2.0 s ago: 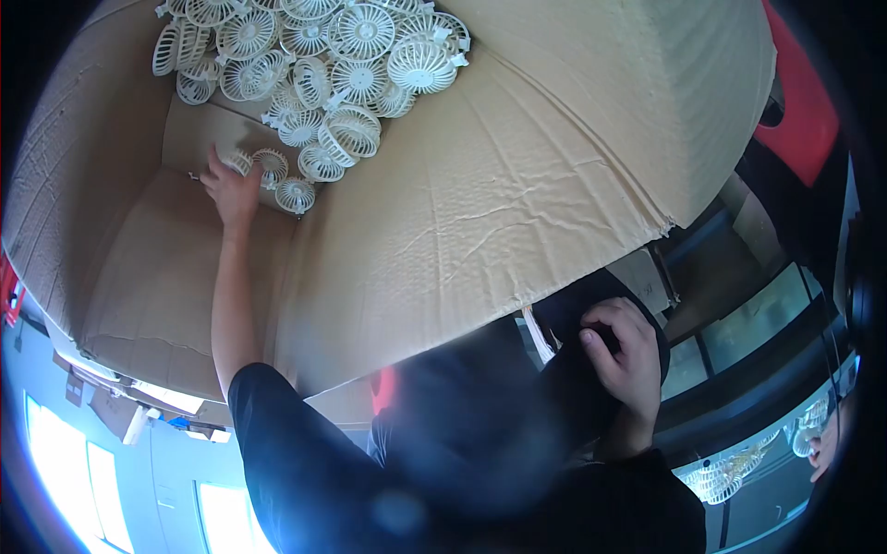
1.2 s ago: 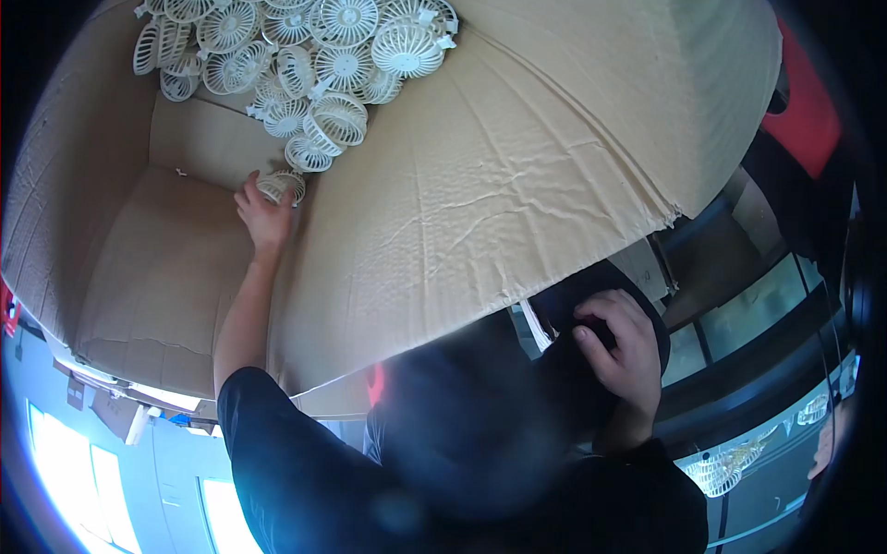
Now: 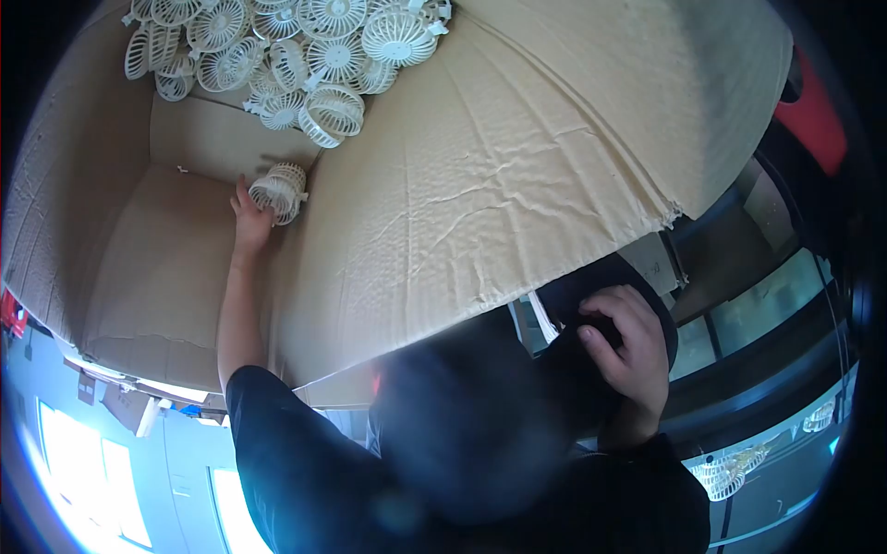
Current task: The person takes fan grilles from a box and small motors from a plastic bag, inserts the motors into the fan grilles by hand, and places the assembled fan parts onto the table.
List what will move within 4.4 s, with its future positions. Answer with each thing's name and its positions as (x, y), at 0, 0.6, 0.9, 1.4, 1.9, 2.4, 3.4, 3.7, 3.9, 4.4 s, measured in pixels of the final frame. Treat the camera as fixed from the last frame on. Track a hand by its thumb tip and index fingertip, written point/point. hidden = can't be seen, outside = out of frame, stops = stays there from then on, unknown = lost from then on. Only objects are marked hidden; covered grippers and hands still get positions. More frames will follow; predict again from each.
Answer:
stack of cream fan grilles: (279, 194) (285, 185) (274, 189) outside (474, 553) (501, 534) (499, 526) (511, 525) stops
small silver motor: hidden hidden hidden hidden hidden hidden hidden (559, 541) (524, 535) (511, 526)
left hand: (259, 207)/(240, 175) (276, 200)/(283, 166) (264, 198)/(274, 162) outside outside/(507, 535) (491, 552)/(512, 517) (485, 545)/(522, 506) (501, 541)/(528, 506) stops
right hand: (583, 330)/(591, 306) (581, 333)/(591, 312) (599, 341)/(608, 322) outside (472, 545)/outside (630, 484)/(635, 478) (630, 513)/(641, 508) (551, 545)/(557, 539) (521, 534)/(527, 537) (508, 524)/(515, 527)

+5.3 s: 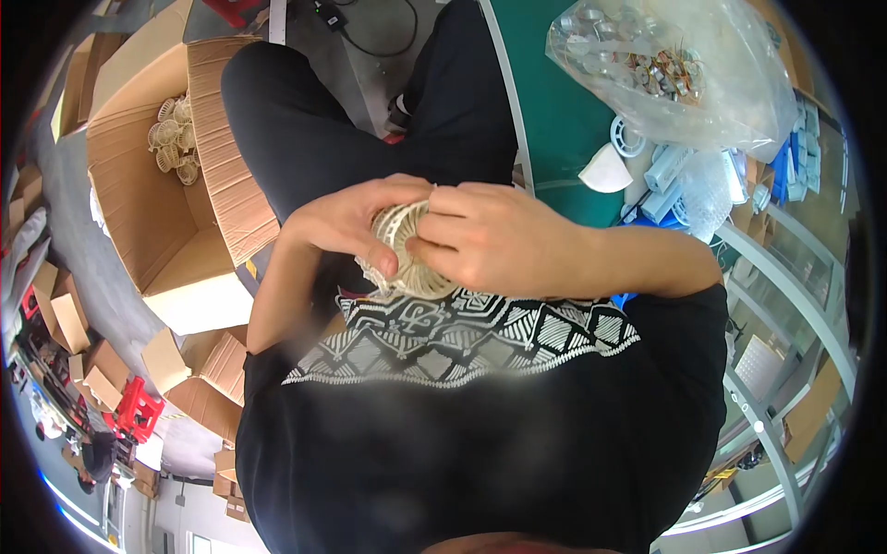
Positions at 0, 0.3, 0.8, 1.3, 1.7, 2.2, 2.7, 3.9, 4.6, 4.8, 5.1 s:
stack of cream fan grilles: (410, 251) (418, 242) (422, 244) (442, 262) (459, 262) (485, 256) (415, 181) (413, 251) (409, 237) (390, 248) (384, 252)
cream fan grille: (414, 249) (420, 240) (513, 185) (587, 145) stops
cream fan grille: hidden hidden hidden hidden hidden hidden hidden (452, 223) (440, 213) (445, 205) (442, 203)
small silver motor: hidden hidden hidden hidden hidden hidden (659, 61) (489, 219) hidden hidden hidden
left hand: (392, 286)/(445, 222) (397, 277)/(454, 207) (381, 270)/(450, 197) (387, 306)/(463, 240) (442, 291)/(494, 235) (481, 283)/(535, 219) (401, 148)/(434, 148) (412, 242)/(457, 162) (427, 258)/(457, 161) (427, 243)/(453, 155) (425, 243)/(458, 148)
right hand: (444, 258)/(421, 244) (450, 249)/(437, 236) (533, 216)/(539, 182) (699, 78)/(699, 83) (668, 59)/(669, 47) (690, 56)/(691, 39) (668, 59)/(671, 58) (487, 247)/(484, 205) (468, 252)/(477, 224) (464, 243)/(475, 215) (462, 242)/(471, 211)

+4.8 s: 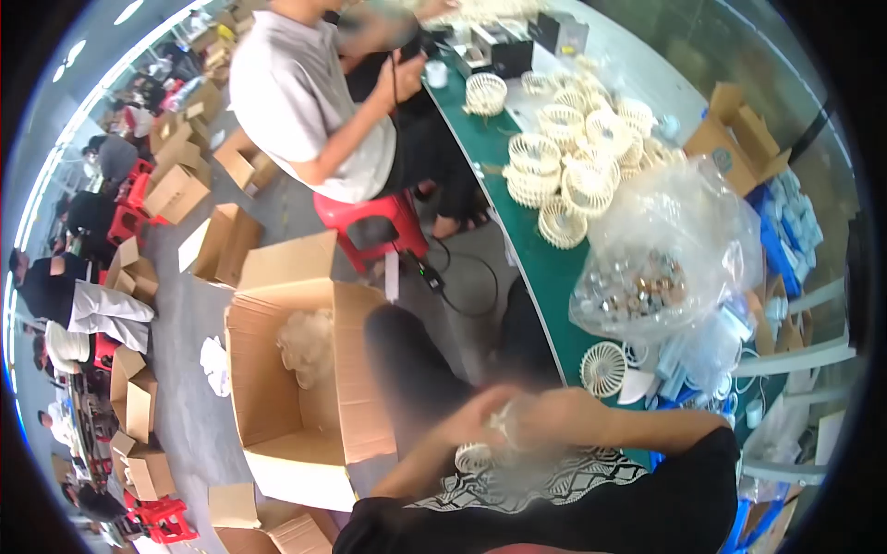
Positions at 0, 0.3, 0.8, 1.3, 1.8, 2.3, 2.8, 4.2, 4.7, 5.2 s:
stack of cream fan grilles: (482, 449) (479, 451) (483, 446) (486, 441) (481, 455) (481, 441) (498, 436) (515, 444) (510, 441) (528, 439)
cream fan grille: (516, 422) (514, 421) (631, 304) (607, 368) (607, 368) (607, 368) (607, 368) (607, 368) hidden hidden
cream fan grille: hidden hidden hidden hidden hidden hidden (502, 432) (518, 438) (615, 368) (612, 369)
small silver motor: hidden hidden hidden hidden hidden hidden (520, 431) hidden (617, 369) (617, 369)
left hand: (505, 444)/(521, 394) (503, 444)/(523, 389) (476, 408)/(504, 420) (467, 448)/(491, 430) (463, 487)/(508, 447) (475, 412)/(504, 418) (488, 386)/(525, 403) (508, 389)/(541, 404) (488, 469)/(531, 422) (515, 414)/(532, 435)
right hand: (525, 440)/(532, 424) (524, 439)/(529, 422) (631, 317)/(642, 310) (627, 324)/(634, 316) (632, 291)/(634, 279) (675, 277)/(667, 256) (527, 440)/(513, 420) (533, 435)/(526, 424) (629, 369)/(622, 354) (631, 292)/(633, 279)

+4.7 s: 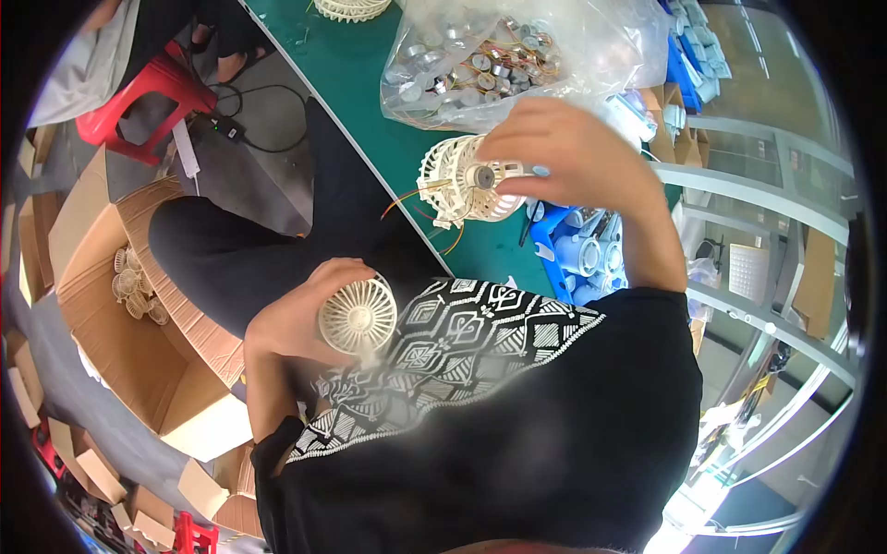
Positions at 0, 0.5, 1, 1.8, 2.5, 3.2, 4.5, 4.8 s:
stack of cream fan grilles: (358, 316) (377, 313) (369, 311) (375, 309) (376, 305) (383, 322) (354, 279) (372, 279)
cream fan grille: hidden (377, 314) (368, 312) (371, 298) (374, 296) (385, 311) (491, 170) (491, 170)
cream fan grille: hidden hidden hidden hidden hidden hidden (335, 265) (367, 270)
small silver motor: hidden (477, 60) (436, 222) (370, 297) (368, 302) hidden (493, 168) (493, 168)
small silver motor: hidden hidden hidden hidden hidden hidden (487, 42) (534, 44)
left hand: (348, 363)/(374, 280) (340, 289)/(382, 301) (330, 297)/(365, 267) (347, 345)/(371, 253) (374, 346)/(361, 238) (379, 368)/(374, 262) (265, 266)/(342, 250) (325, 307)/(354, 236)
right hand: (503, 177)/(487, 154) (481, 67)/(482, 51) (449, 256)/(422, 220) (399, 298)/(368, 305) (391, 307)/(372, 296) (397, 321)/(382, 308) (486, 45)/(487, 31) (532, 55)/(529, 31)

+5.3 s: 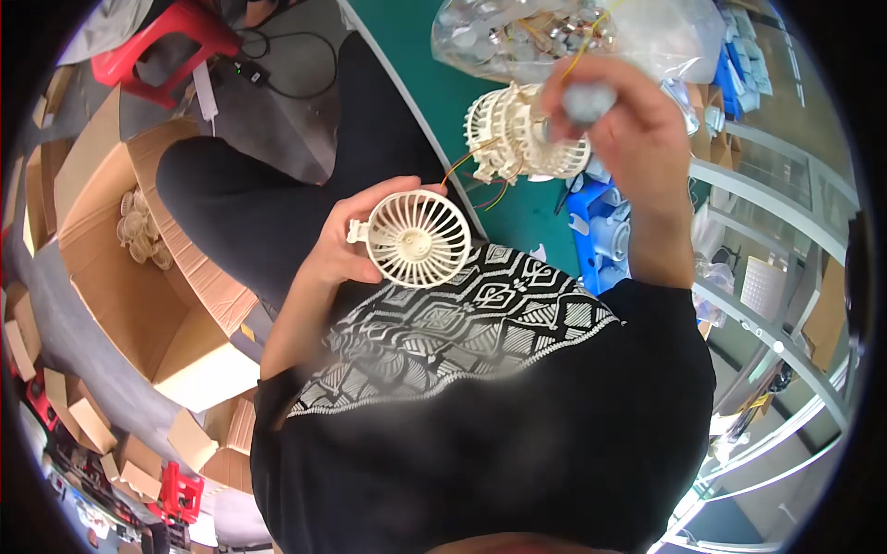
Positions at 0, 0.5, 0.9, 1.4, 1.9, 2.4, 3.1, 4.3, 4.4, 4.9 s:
cream fan grille: (417, 238) (421, 253) (425, 250) (428, 254) (420, 252) (586, 111) (540, 80) (528, 83) stops
small silver motor: (588, 101) (414, 260) (424, 252) (422, 259) (421, 250) (596, 112) (544, 80) (526, 83) stops
small silver motor: hidden hidden hidden hidden hidden hidden hidden outside outside (429, 234)
left hand: (377, 281)/(419, 173) (393, 302)/(420, 190) (396, 300)/(422, 191) (403, 304)/(428, 195) (398, 306)/(424, 198) (408, 274)/(433, 208) (406, 262)/(427, 202) (387, 281)/(417, 198) (391, 283)/(416, 191) (417, 292)/(416, 163)
right hand: (598, 118)/(555, 47) (427, 272)/(410, 251) (438, 262)/(421, 244) (445, 272)/(430, 254) (446, 267)/(433, 251) (591, 136)/(598, 88) (584, 119)/(587, 92) outside (645, 18)/outside (440, 249)/(422, 227)

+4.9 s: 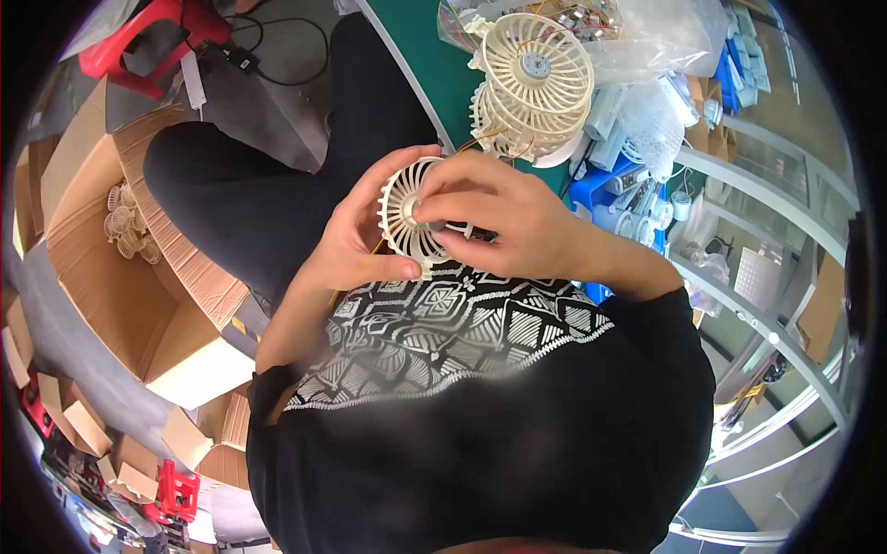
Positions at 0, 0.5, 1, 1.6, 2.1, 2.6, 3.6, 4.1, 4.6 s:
cream fan grille: (423, 211) (413, 229) (421, 237) (465, 76) (587, 132) (573, 150) (559, 144) (565, 144) (569, 151)
small silver motor: (435, 220) (409, 227) (413, 239) (463, 71) (588, 131) (574, 150) (559, 144) (567, 143) (570, 151)
left hand: (423, 281)/(420, 146) (363, 269)/(416, 158) (369, 265)/(429, 174) (479, 172)/outside (581, 196)/(578, 51) (532, 192)/(526, 70) (533, 196)/(534, 100) (511, 191)/(499, 74) (521, 201)/(524, 116)
right hand: (446, 235)/(429, 213) (435, 245)/(417, 229) (442, 252)/(425, 245) (632, 130)/(644, 82) (621, 126)/(586, 70) (608, 127)/(565, 80) (609, 125)/(569, 78) stops

